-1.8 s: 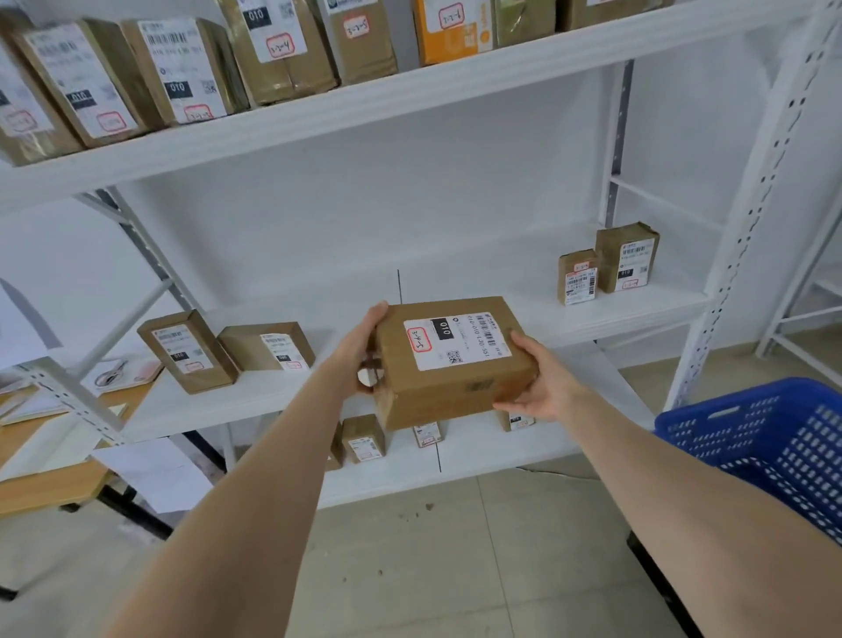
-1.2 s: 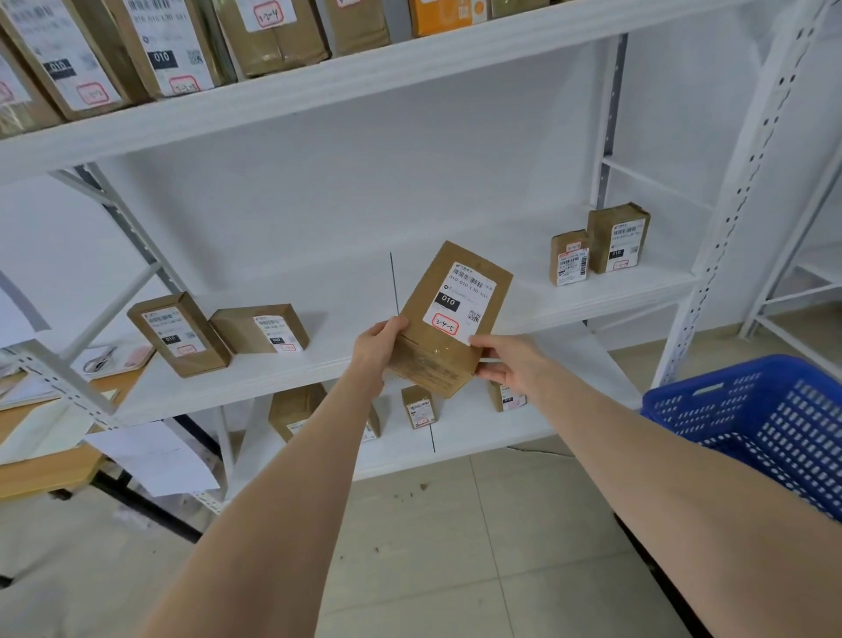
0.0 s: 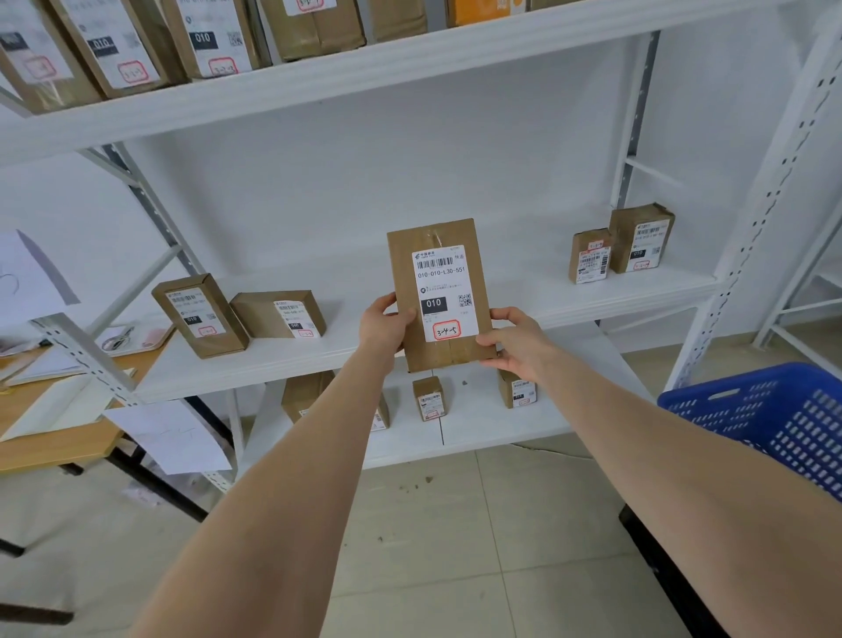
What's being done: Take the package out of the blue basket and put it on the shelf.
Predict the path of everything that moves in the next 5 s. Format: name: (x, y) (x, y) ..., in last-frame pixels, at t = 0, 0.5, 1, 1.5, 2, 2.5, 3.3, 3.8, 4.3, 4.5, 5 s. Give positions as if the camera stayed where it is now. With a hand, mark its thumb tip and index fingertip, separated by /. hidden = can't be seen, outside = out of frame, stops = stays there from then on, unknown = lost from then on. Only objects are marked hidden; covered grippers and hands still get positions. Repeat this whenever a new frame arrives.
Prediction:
thick brown cardboard box with 010 label: (439, 295) (428, 312) (474, 378) (515, 404) (494, 403) (480, 397) (471, 400) (476, 404) (475, 397) (474, 392) (473, 387)
left hand: (412, 311)/(395, 297) (392, 333)/(385, 314) (446, 390)/(437, 373) (500, 411)/(484, 400) (485, 410)/(472, 402) (475, 412)/(463, 405) (466, 420)/(450, 410) (467, 405)/(464, 379) (463, 397)/(465, 375) (461, 392)/(463, 370) (458, 387)/(461, 364)
right hand: (476, 346)/(480, 317) (458, 358)/(466, 336) (500, 418)/(495, 393) (546, 431)/(542, 409) (515, 424)/(518, 406) (503, 418)/(504, 402) (490, 420)/(502, 403) (491, 402)/(482, 376) (493, 395)/(481, 371) (491, 391)/(480, 367) (489, 384)/(478, 362)

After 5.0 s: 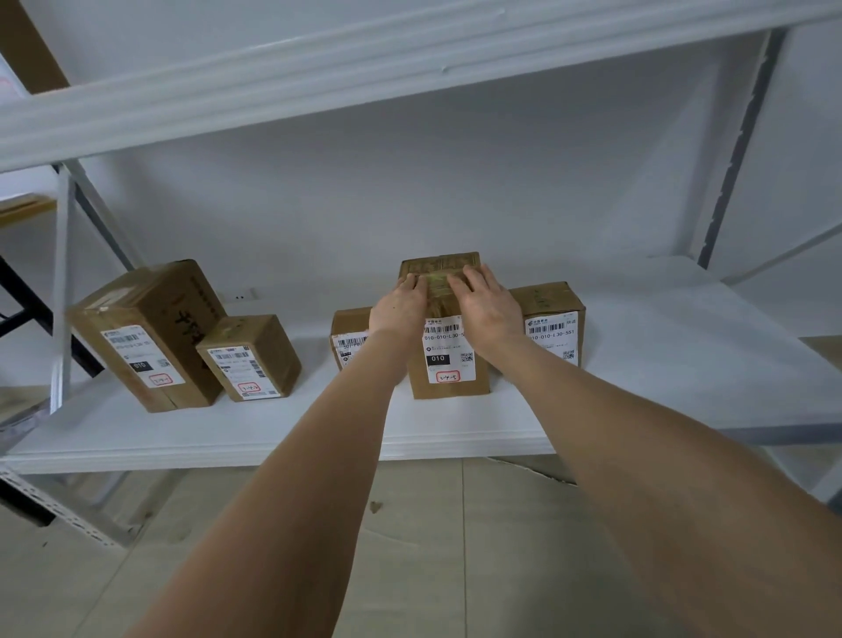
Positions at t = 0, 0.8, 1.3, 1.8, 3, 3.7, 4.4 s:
left hand: (405, 314)/(419, 269) (655, 227)/(668, 192) outside unknown
right hand: (474, 315)/(453, 265) (720, 235)/(734, 174) unknown

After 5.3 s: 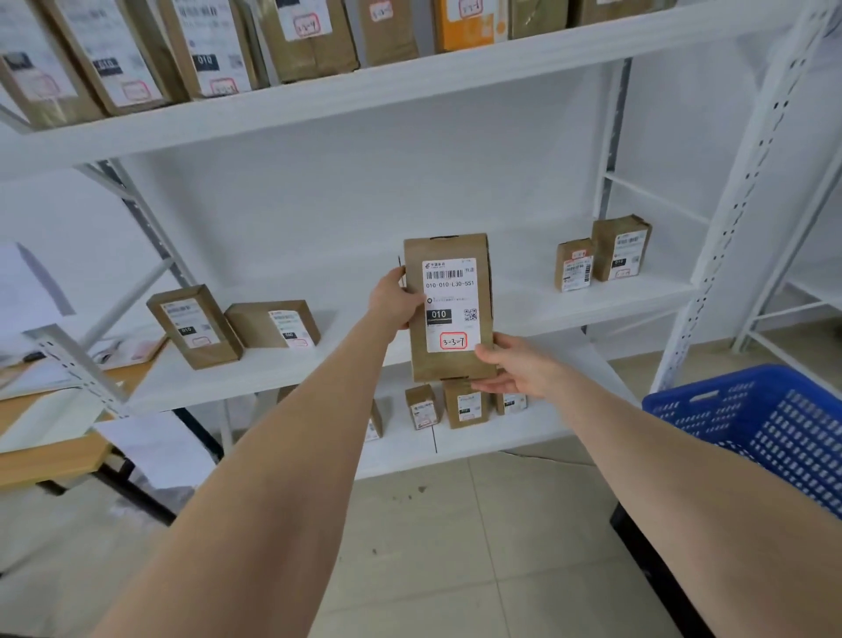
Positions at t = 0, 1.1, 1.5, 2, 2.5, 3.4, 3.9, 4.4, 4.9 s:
tall brown cardboard box with 010 label: (450, 308) (463, 313) (488, 288) (485, 267) (496, 273) (490, 288) (493, 285) (490, 287) (486, 280)
left hand: (421, 297)/(410, 270) (428, 317)/(421, 282) (462, 284)/(450, 255) (470, 258)/(459, 245) (481, 265)/(469, 252) (482, 285)/(462, 270) (485, 253)/(485, 229) (477, 259)/(483, 236) (473, 250)/(478, 228)
right hand: (468, 355)/(469, 338) (494, 358)/(496, 343) (516, 327)/(518, 316) (504, 289)/(509, 282) (516, 291)/(513, 285) (507, 297)/(524, 282) (502, 256)/(496, 225) (510, 261)/(494, 239) (505, 254)/(489, 232)

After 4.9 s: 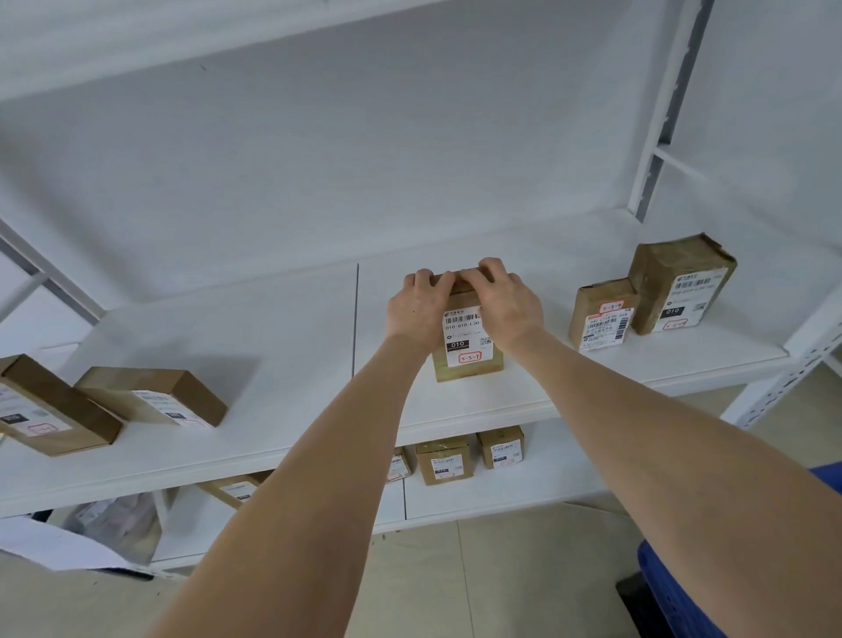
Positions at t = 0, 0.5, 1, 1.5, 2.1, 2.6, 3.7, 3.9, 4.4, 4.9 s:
flat brown cardboard box with 060 label: hidden hidden hidden hidden outside outside outside outside outside (679, 528)
left hand: (436, 310)/(446, 271) (433, 300)/(443, 264) (446, 293)/(455, 247) (723, 345)/(751, 305) outside outside/(841, 630) outside outside outside (622, 585)/(587, 526)
right hand: (490, 312)/(466, 274) (484, 297)/(464, 263) (502, 303)/(498, 244) (771, 383)/(810, 316) outside outside outside outside outside (698, 632)/(686, 590)

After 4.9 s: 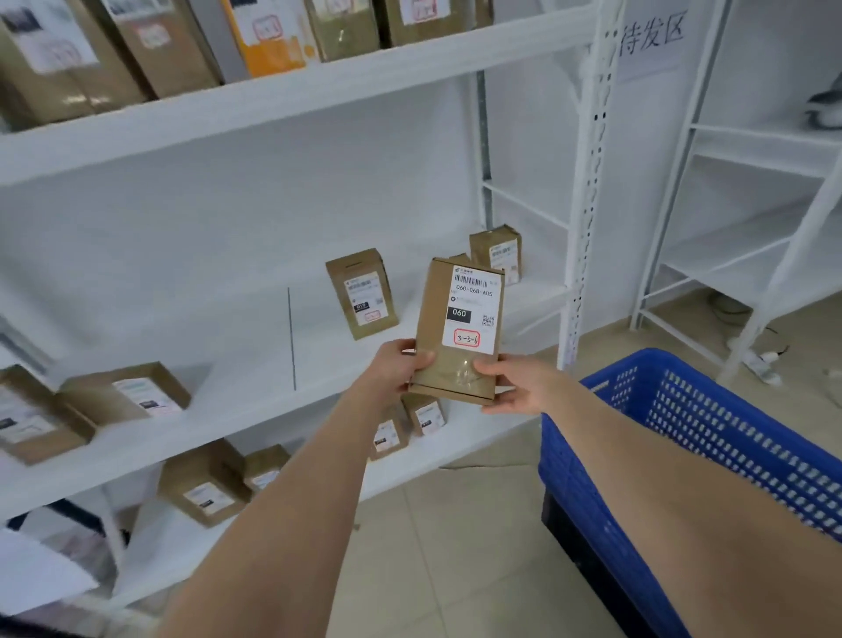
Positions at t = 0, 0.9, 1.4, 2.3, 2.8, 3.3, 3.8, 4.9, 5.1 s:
flat brown cardboard box with 060 label: (459, 329) (273, 368) (285, 388) (302, 326) (307, 328) (304, 329) (303, 325) (302, 317) (303, 316)
left hand: (436, 359)/(427, 350) (218, 337)/(206, 307) (217, 362)/(211, 330) (270, 307)/(263, 286) (277, 316)/(270, 295) (276, 310)/(279, 288) (271, 308)/(277, 288) (279, 303)/(276, 275) (279, 306)/(276, 273)
right hand: (472, 370)/(475, 365) (304, 407)/(309, 395) (313, 423)/(320, 410) (312, 349)/(330, 331) (321, 349)/(333, 334) (310, 314)/(299, 280) (315, 305)/(302, 280) (316, 303)/(304, 268) (314, 304)/(305, 266)

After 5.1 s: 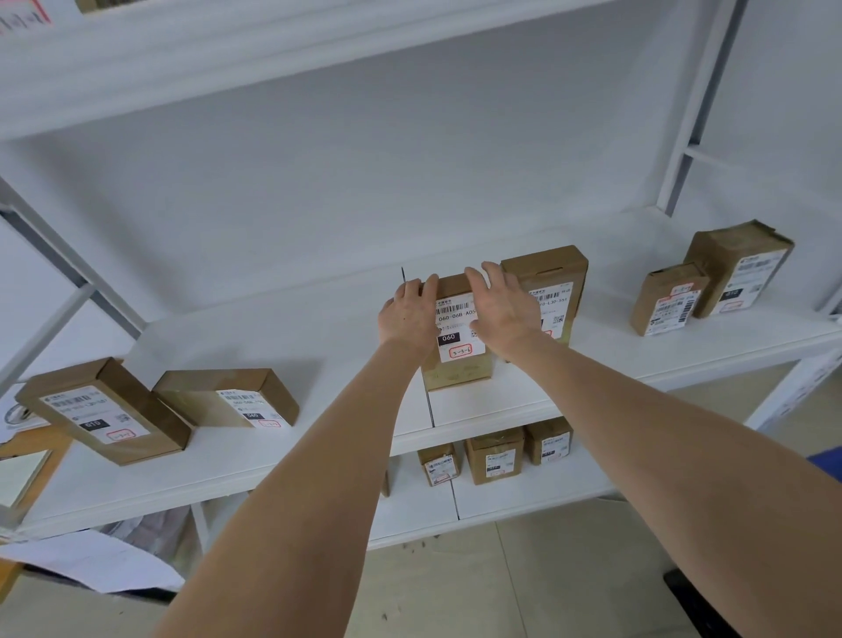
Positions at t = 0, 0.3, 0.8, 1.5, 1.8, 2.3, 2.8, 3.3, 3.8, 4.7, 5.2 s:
tape-wrapped olive-brown package: hidden hidden hidden outside outside outside outside outside outside (381, 560) (290, 483)
left hand: (431, 320)/(430, 272) (462, 300)/(467, 261) (788, 387)/(818, 340) outside outside outside outside outside outside (318, 534)/(260, 510) (231, 480)/(227, 482)
right hand: (479, 321)/(472, 265) (514, 313)/(517, 267) outside outside outside outside outside outside outside (425, 613)/(413, 567) (315, 480)/(335, 464)

